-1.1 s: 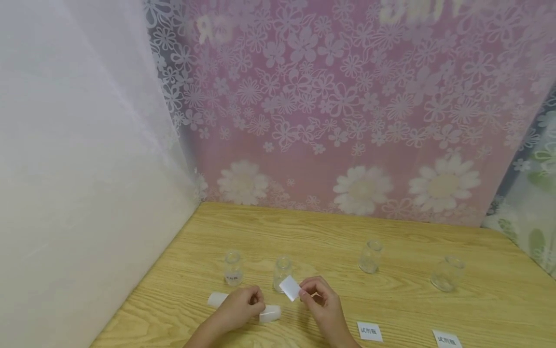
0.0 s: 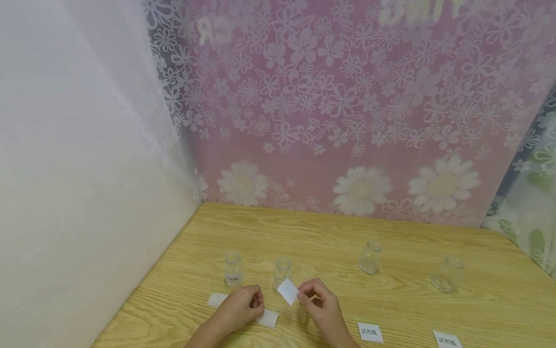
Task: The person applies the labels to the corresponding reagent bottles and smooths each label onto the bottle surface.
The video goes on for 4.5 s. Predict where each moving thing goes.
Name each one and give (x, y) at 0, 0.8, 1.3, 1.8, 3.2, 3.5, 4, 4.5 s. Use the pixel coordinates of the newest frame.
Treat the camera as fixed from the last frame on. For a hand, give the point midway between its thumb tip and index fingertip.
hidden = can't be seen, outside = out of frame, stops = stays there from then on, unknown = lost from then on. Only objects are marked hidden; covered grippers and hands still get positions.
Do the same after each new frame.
white printed label: (288, 291) (289, 296) (286, 302) (286, 296) (284, 288) stops
left hand: (268, 305) (288, 299) (292, 304) (290, 300) (282, 284) (282, 284) stops

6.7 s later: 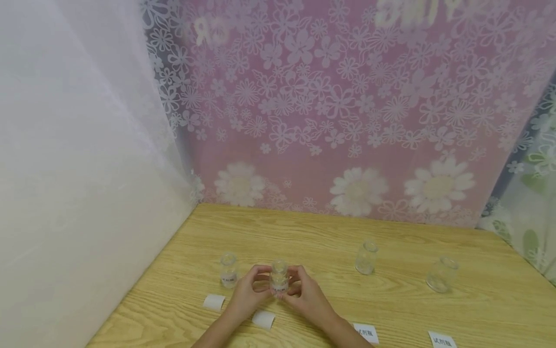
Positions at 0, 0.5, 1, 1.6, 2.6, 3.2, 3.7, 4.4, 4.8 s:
small clear glass bottle: (367, 258) (367, 258) (367, 258) (367, 258) (367, 258) (366, 259) (359, 264) (346, 276) (341, 280)
left hand: (280, 278) (279, 279) (276, 277) (276, 275) (347, 250) (369, 250) (362, 257) (350, 267) (343, 271)
right hand: (288, 282) (289, 281) (290, 280) (290, 280) (387, 246) (378, 251) (370, 257) (356, 268) (350, 272)

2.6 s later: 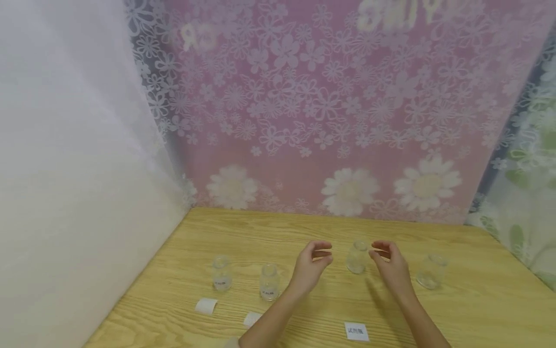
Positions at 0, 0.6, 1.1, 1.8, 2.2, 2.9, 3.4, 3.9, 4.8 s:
small clear glass bottle: (358, 257) (357, 258) (350, 263) (337, 275) (332, 279) (328, 285) stops
left hand: (337, 250) (359, 249) (352, 256) (340, 267) (334, 271) (330, 276) (330, 279) (327, 279) (353, 329)
right hand: (376, 245) (368, 250) (361, 256) (347, 267) (341, 271) (337, 276) (337, 279) (342, 280) (359, 328)

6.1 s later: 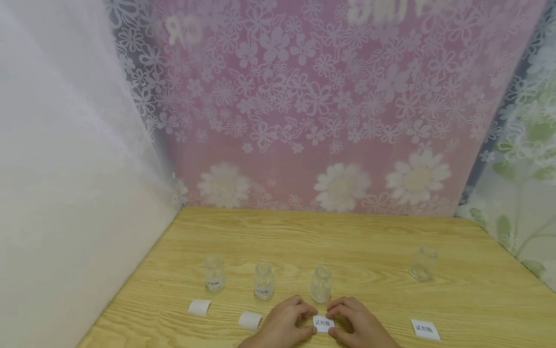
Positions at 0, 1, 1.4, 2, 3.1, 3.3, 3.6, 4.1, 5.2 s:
white printed label: (323, 324) (326, 317) (328, 319) (323, 318) (324, 313) (325, 311) (328, 308) (336, 296) (334, 298)
glossy white backing paper: hidden hidden hidden hidden (319, 310) (317, 310) (314, 308) (309, 307) (316, 331)
left hand: (323, 321) (324, 311) (326, 316) (326, 316) (321, 307) (317, 303) (313, 298) (310, 301) (312, 320)
right hand: (331, 323) (334, 309) (335, 308) (331, 315) (336, 311) (337, 309) (340, 306) (351, 295) (348, 297)

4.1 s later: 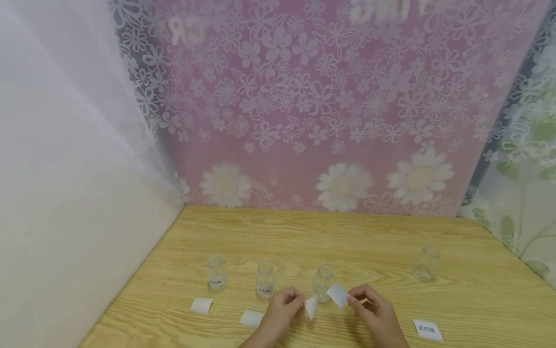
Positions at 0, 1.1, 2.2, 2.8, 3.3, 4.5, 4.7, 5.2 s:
white printed label: (338, 296) (336, 298) (330, 305) (329, 309) (330, 308) (326, 300) stops
glossy white backing paper: (311, 306) (317, 331) stops
left hand: (311, 301) (313, 319) (332, 314) (332, 313) (329, 310) (325, 297) stops
right hand: (352, 295) (350, 296) (342, 306) (337, 308) (340, 304) (340, 297) stops

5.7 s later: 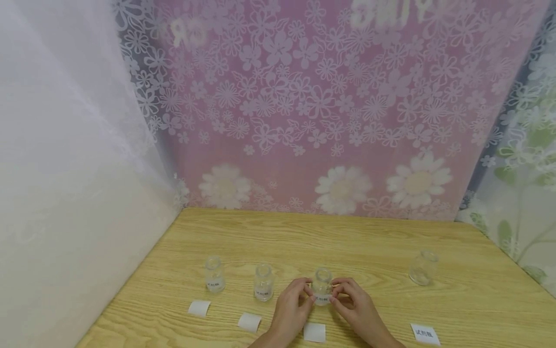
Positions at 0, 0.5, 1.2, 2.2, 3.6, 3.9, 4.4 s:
left hand: (320, 296) (320, 294) (321, 282) (321, 284) (321, 285) (321, 284) (316, 279)
right hand: (336, 297) (336, 294) (330, 286) (334, 288) (335, 287) stops

